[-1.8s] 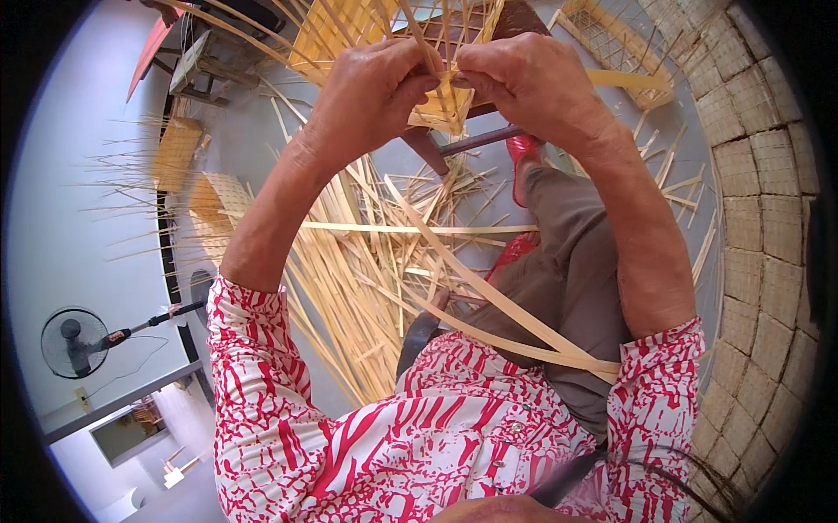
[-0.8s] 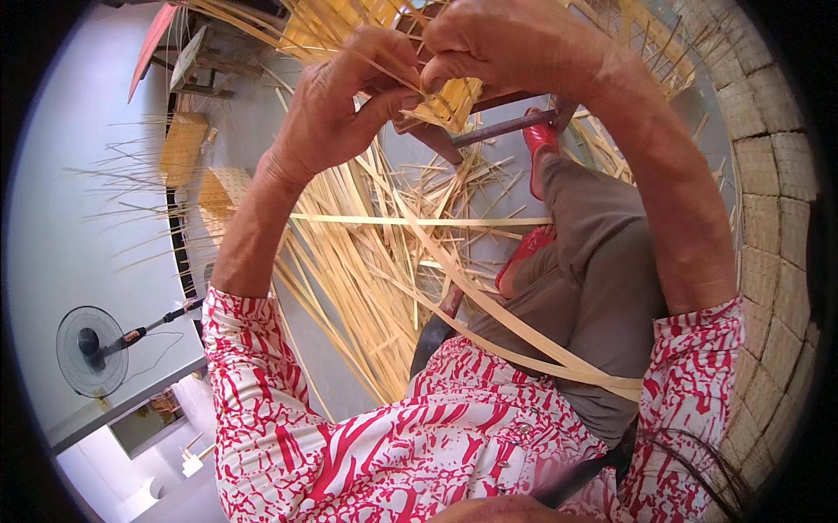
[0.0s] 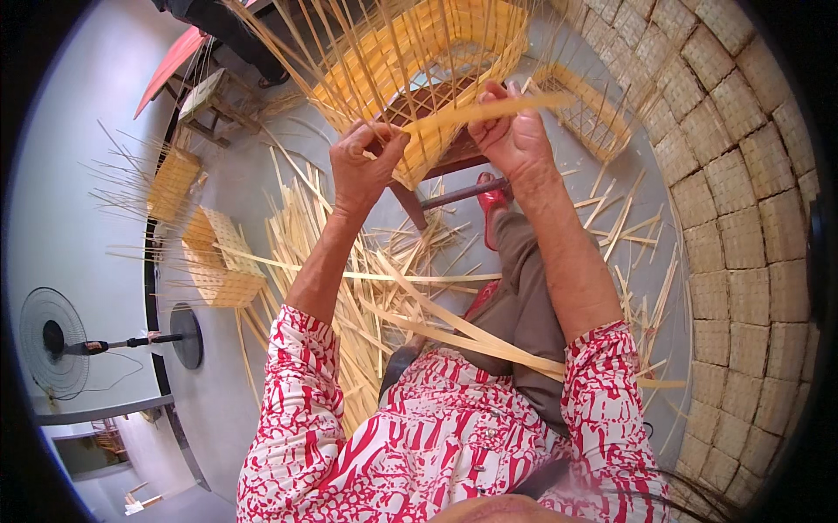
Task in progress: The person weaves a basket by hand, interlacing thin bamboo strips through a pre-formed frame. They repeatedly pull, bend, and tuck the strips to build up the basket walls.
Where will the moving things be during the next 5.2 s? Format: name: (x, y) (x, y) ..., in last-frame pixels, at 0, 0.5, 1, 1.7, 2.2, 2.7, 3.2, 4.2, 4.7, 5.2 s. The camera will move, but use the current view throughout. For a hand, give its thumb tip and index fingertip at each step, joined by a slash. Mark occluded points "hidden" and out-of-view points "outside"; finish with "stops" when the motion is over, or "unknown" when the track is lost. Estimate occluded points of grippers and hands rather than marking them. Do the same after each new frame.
yellow woven bamboo basket with upright stakes: (422, 76) (416, 75) (422, 74) (421, 77) (423, 77) (416, 105) (412, 98) (421, 90) (405, 91) (407, 94)
thin yellow bamboo weaving strips: (484, 110) (504, 181) (481, 104) (504, 111) (492, 102) (472, 107) (476, 112) (551, 93) (511, 106) (547, 150)
left hand: (403, 137)/(399, 135) (402, 136)/(397, 134) (399, 131)/(395, 128) (388, 126)/(384, 129) (388, 131)/(385, 133) (322, 153)/(318, 135) (386, 177)/(386, 168) (418, 103)/(420, 94) (380, 130)/(375, 113) (457, 120)/(452, 111)
right hand: (506, 87)/(489, 87) (447, 95)/(439, 94) (523, 89)/(507, 92) (524, 115)/(490, 105) (523, 113)/(487, 101) (480, 117)/(467, 124) (509, 112)/(502, 104) (476, 125)/(465, 104) (525, 104)/(521, 101) (524, 103)/(511, 100)

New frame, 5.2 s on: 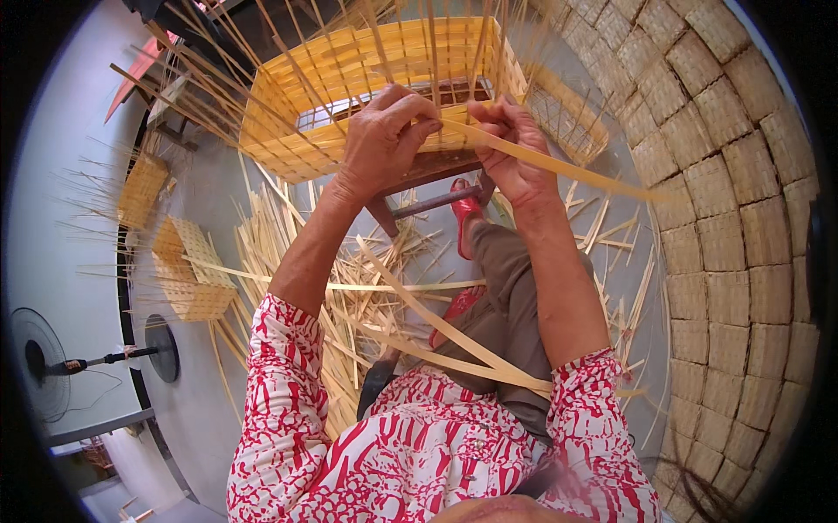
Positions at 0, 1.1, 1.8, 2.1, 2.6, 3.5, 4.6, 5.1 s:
yellow woven bamboo basket with upright stakes: (382, 94) (385, 91) (382, 85) (385, 88) (359, 96) (365, 130) (368, 123) (360, 94)
thin yellow bamboo weaving strips: (530, 154) (564, 94) (533, 151) (517, 96) (568, 110) (560, 119) (539, 114) (454, 71)
left hand: (435, 123)/(430, 113) (463, 118)/(474, 101) (480, 106)/(476, 96) (482, 93)/(476, 87) (402, 112)/(399, 102) (410, 149)/(412, 145) (392, 175)/(384, 161) (371, 156)/(365, 154)
right hand: (507, 104)/(493, 102) (543, 121)/(542, 107) (493, 79)/(491, 52) (533, 83)/(526, 83) (481, 117)/(484, 104) (429, 148)/(454, 139) (408, 150)/(442, 138) (462, 99)/(446, 92)

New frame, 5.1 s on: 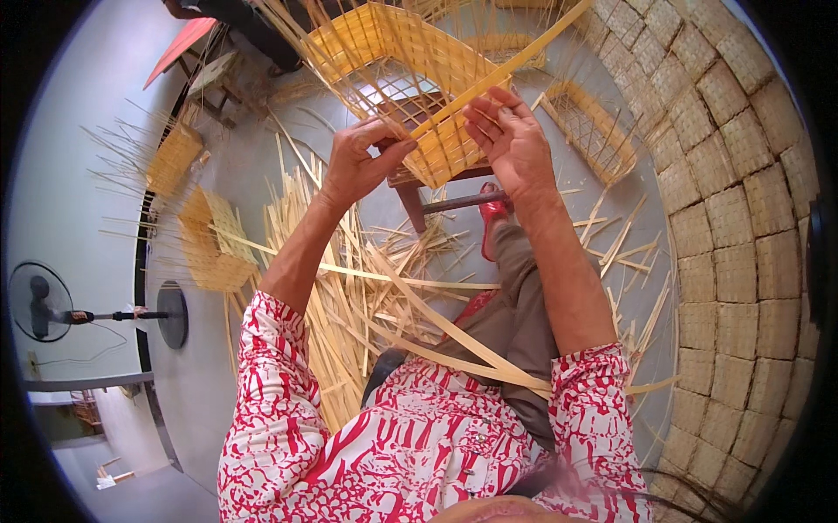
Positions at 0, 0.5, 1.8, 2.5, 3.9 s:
yellow woven bamboo basket with upright stakes: (409, 85) (405, 80) (418, 82) (434, 83) (405, 115)
thin yellow bamboo weaving strips: (498, 75) (527, 232) (538, 106) (533, 111) (502, 122)
left hand: (412, 144)/(407, 141) (419, 144)/(415, 132) (423, 146)/(419, 131) (414, 139)/(410, 136) (358, 132)/(325, 115)
right hand: (503, 102)/(488, 93) (419, 148)/(412, 114) (523, 76)/(513, 76) (560, 86)/(539, 95) (502, 124)/(492, 119)

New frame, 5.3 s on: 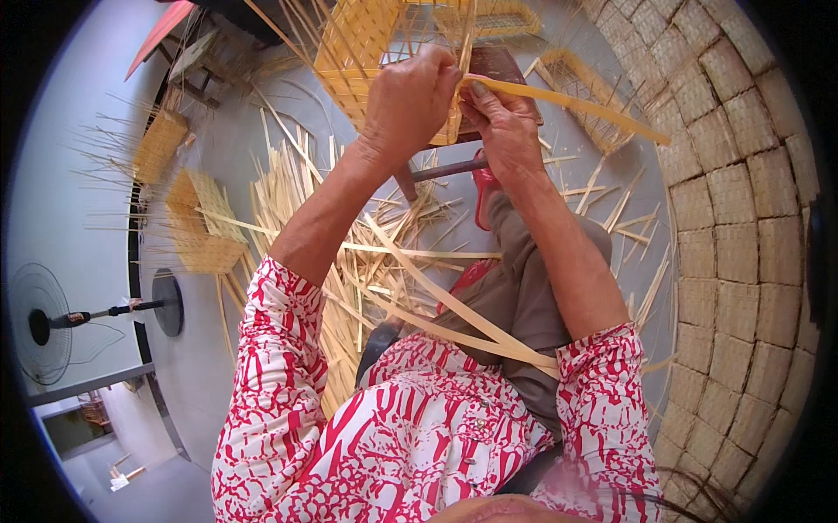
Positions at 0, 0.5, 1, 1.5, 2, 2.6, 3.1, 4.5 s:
yellow woven bamboo basket with upright stakes: (393, 59) (398, 56) (393, 64) (399, 61) (389, 63) (382, 97) (387, 103) (412, 30)
thin yellow bamboo weaving strips: (557, 98) (555, 100) (555, 92) (566, 87) (537, 82) (526, 76) (406, 131) (482, 165)
left hand: (456, 73)/(449, 60) (442, 69)/(431, 68) (438, 72)/(431, 71) (438, 82)/(431, 75) (418, 91)/(410, 88) (399, 143)/(396, 135) (393, 141)/(383, 117) (398, 118)/(389, 111)
right hand: (478, 85)/(467, 75) (463, 86)/(453, 80) (461, 85)/(451, 77) (459, 81)/(448, 78) (437, 109)/(450, 107) (415, 128)/(448, 109) (410, 119)/(443, 106) (412, 85)/(416, 92)

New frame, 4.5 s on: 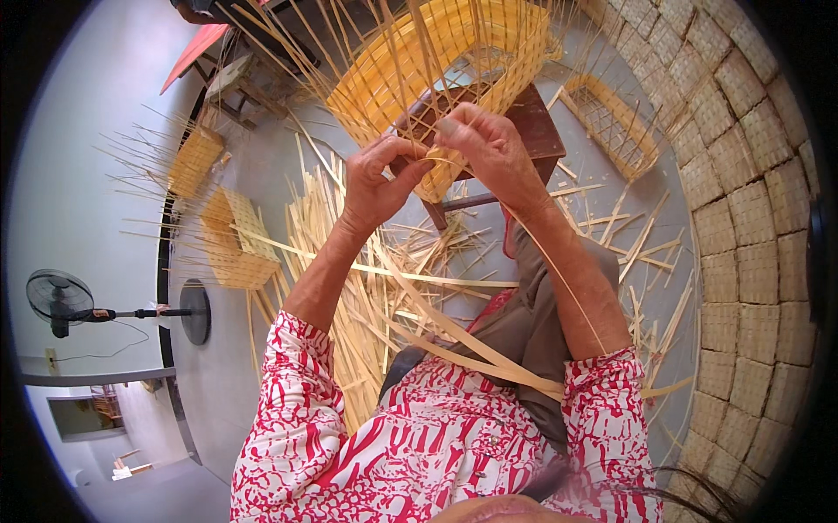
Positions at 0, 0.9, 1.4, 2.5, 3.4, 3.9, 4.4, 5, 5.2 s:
yellow woven bamboo basket with upright stakes: (439, 78) (442, 89) (430, 100) (430, 99) (469, 94) (468, 95) (473, 93) (471, 109) (476, 94)
thin yellow bamboo weaving strips: (504, 209) (517, 124) (446, 103) (445, 118) (510, 117) (503, 157) (504, 95) (533, 110) (549, 101)
left hand: (427, 162)/(419, 155) (408, 155)/(396, 154) (353, 143)/(351, 138) (341, 133)/(320, 128) (455, 128)/(455, 109) (450, 125)/(447, 116) (458, 97)/(454, 93) (478, 123)/(482, 104) (503, 107)/(507, 93)
right hand: (440, 136)/(443, 141) (500, 101)/(478, 108) (502, 101)/(490, 101) (492, 110)/(490, 114) (524, 122)/(523, 109) (472, 119)/(470, 70) (513, 98)/(505, 96) (555, 119)/(550, 111) (556, 113)/(551, 104)

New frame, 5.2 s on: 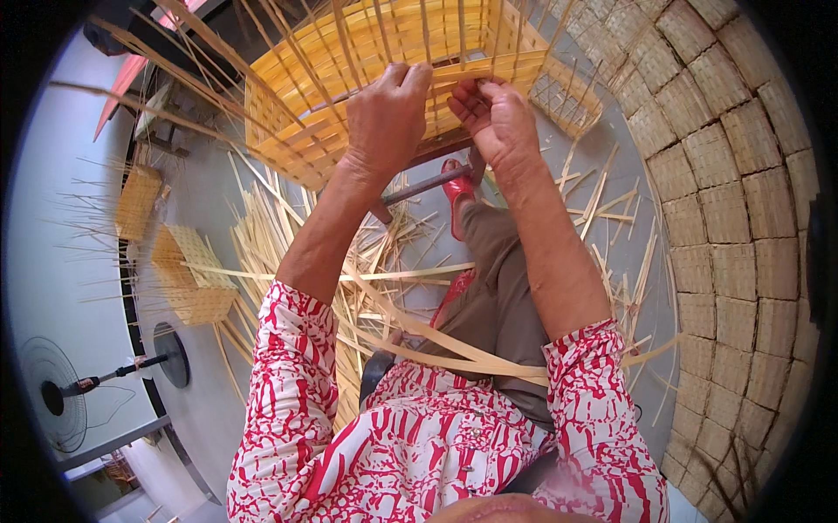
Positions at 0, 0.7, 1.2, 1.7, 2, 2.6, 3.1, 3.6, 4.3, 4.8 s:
yellow woven bamboo basket with upright stakes: (393, 78) (386, 74) (387, 74) (391, 84) (388, 83) (376, 83) (386, 90) (461, 138) (396, 144) (396, 144)
thin yellow bamboo weaving strips: (471, 72) (444, 88) (497, 72) (459, 69) (456, 70) (412, 86) (417, 95) hidden hidden hidden
pair of long pale bamboo strips: (452, 350) (452, 350) (452, 350) (452, 350) (452, 350) (452, 350) (452, 350) (452, 350) (416, 342) (398, 289)
left hand: (422, 86)/(424, 71) (416, 84)/(413, 78) (415, 62)/(415, 59) (416, 73)/(423, 73) (416, 77)/(421, 70) (295, 146)/(257, 143) (281, 104)/(265, 101) (375, 273)/(381, 251) (389, 334)/(386, 328) (339, 357)/(336, 354)
right hand: (482, 83)/(476, 75) (438, 59)/(428, 41) (451, 65)/(452, 59) (480, 50)/(497, 52) (487, 52)/(497, 50) (462, 66)/(470, 59) (452, 75)/(458, 80) (471, 128)/(463, 121) (486, 345)/(476, 330) (489, 313)/(483, 297)

